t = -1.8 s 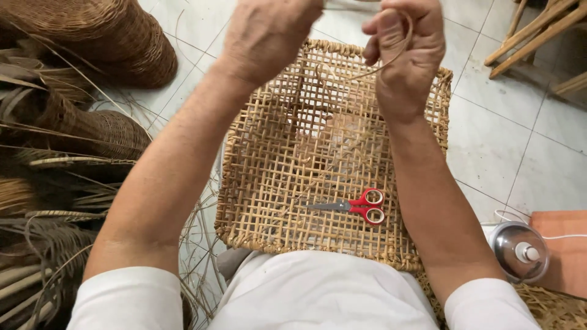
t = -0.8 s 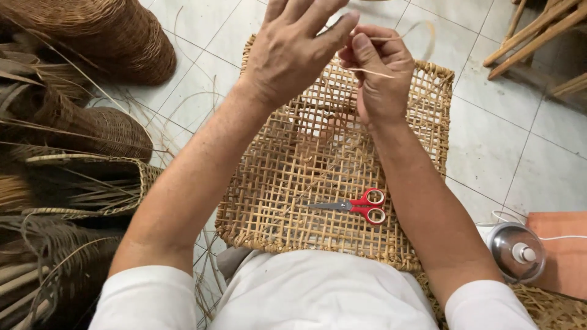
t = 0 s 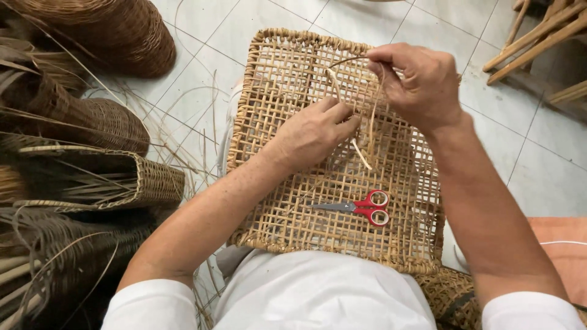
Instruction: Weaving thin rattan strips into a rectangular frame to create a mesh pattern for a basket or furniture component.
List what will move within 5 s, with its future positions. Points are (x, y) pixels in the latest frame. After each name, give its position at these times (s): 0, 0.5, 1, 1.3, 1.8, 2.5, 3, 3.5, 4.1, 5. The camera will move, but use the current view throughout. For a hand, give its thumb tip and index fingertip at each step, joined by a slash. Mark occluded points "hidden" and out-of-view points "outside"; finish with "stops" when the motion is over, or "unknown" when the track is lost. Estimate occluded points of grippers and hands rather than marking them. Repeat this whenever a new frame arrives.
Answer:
thin rattan strip: (374, 105) (370, 110) (356, 110) (346, 109) (347, 108) (344, 112) (366, 113) (383, 112) (338, 144) (320, 145)
left hand: (342, 129)/(355, 118) (347, 130)/(359, 118) (349, 132)/(360, 121) (354, 133)/(360, 122) (352, 134)/(359, 123) (354, 131)/(359, 124) (348, 130)/(359, 123) (357, 119)/(362, 89) (348, 113)/(359, 99) (346, 108)/(355, 99)
right hand: (373, 58)/(369, 56) (382, 54)/(376, 51) (373, 56)/(364, 62) (362, 59)/(362, 69) (356, 60)/(357, 67) (353, 73)/(354, 82) (364, 76)/(358, 73) (372, 75)/(364, 77) (362, 103)/(360, 86) (344, 102)/(343, 103)

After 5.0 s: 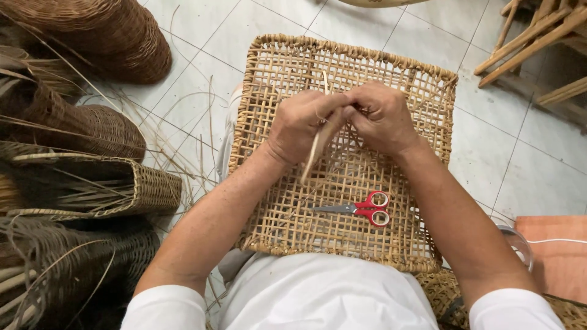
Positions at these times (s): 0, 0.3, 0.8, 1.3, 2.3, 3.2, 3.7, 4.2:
thin rattan strip: (316, 147) (301, 147) (336, 152) (317, 148) (372, 146) (357, 138) (347, 141) (372, 131)
left hand: (343, 110)/(352, 101) (348, 107)/(347, 101) (345, 111)/(353, 100) (348, 115)/(351, 110) (362, 146)/(351, 142) (363, 148)/(353, 142) (365, 150)/(352, 145) (363, 153)/(353, 147)
right hand: (341, 104)/(339, 104) (342, 101)/(340, 96) (355, 101)/(347, 103) (350, 104)/(346, 102) (364, 67)/(365, 69) (351, 77)/(342, 73) (355, 77)/(360, 87) (340, 72)/(341, 74)

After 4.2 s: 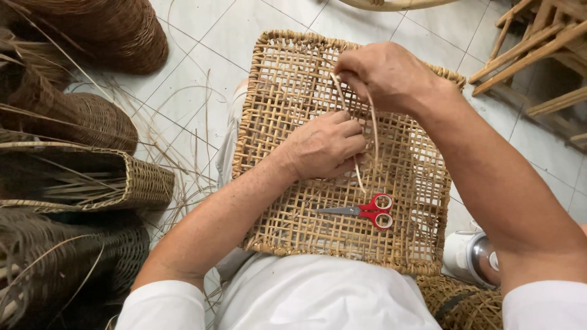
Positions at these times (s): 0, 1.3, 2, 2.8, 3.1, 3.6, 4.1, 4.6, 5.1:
thin rattan strip: (374, 133) (297, 150) (356, 128) (327, 161) (330, 156) (327, 164) (332, 152) (326, 167) (321, 169)
left hand: (365, 154)/(355, 148) (341, 99)/(346, 101) (357, 136)/(343, 139) (358, 152)/(345, 150) (363, 154)/(349, 154) (369, 162)/(354, 156) stops
right hand: (345, 74)/(345, 75) (355, 99)/(350, 97) (365, 75)/(362, 70) (361, 86)/(353, 82) (351, 81)/(348, 75) (342, 84)/(337, 79) stops

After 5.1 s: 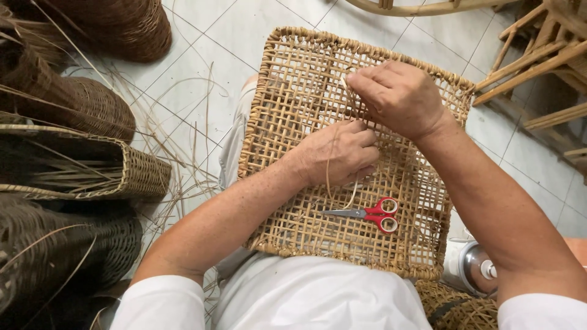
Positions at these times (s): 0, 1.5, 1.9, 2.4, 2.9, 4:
thin rattan strip: (328, 169) (377, 131) (396, 140) (360, 120) (347, 98) (337, 75)
left hand: (372, 166)/(363, 159) (371, 179)/(366, 164) (373, 175)/(372, 158) (322, 85)/(343, 72) (327, 48)/(318, 49) outside
right hand: (358, 81)/(352, 76) (356, 76)/(357, 73) (358, 75)/(357, 74) (354, 73)/(353, 76) (350, 70)/(349, 72) (328, 71)/(344, 72)

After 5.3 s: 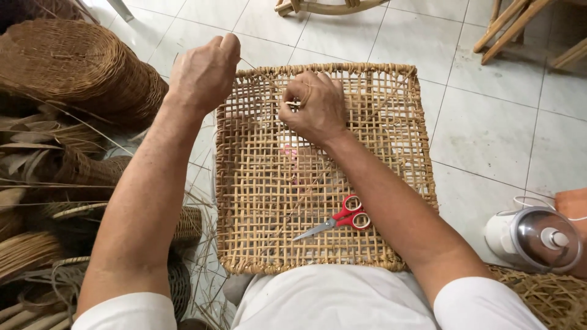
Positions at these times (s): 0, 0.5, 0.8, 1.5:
thin rattan strip: (266, 81) (275, 88) (268, 78) (224, 48)
left hand: (235, 48)/(226, 55) (232, 54)/(230, 63) (217, 46)/(213, 55) (155, 4)/(154, 4)
right hand: (289, 98)/(294, 106) (289, 108)/(288, 110) (293, 110)/(287, 109) (291, 97)/(296, 97)

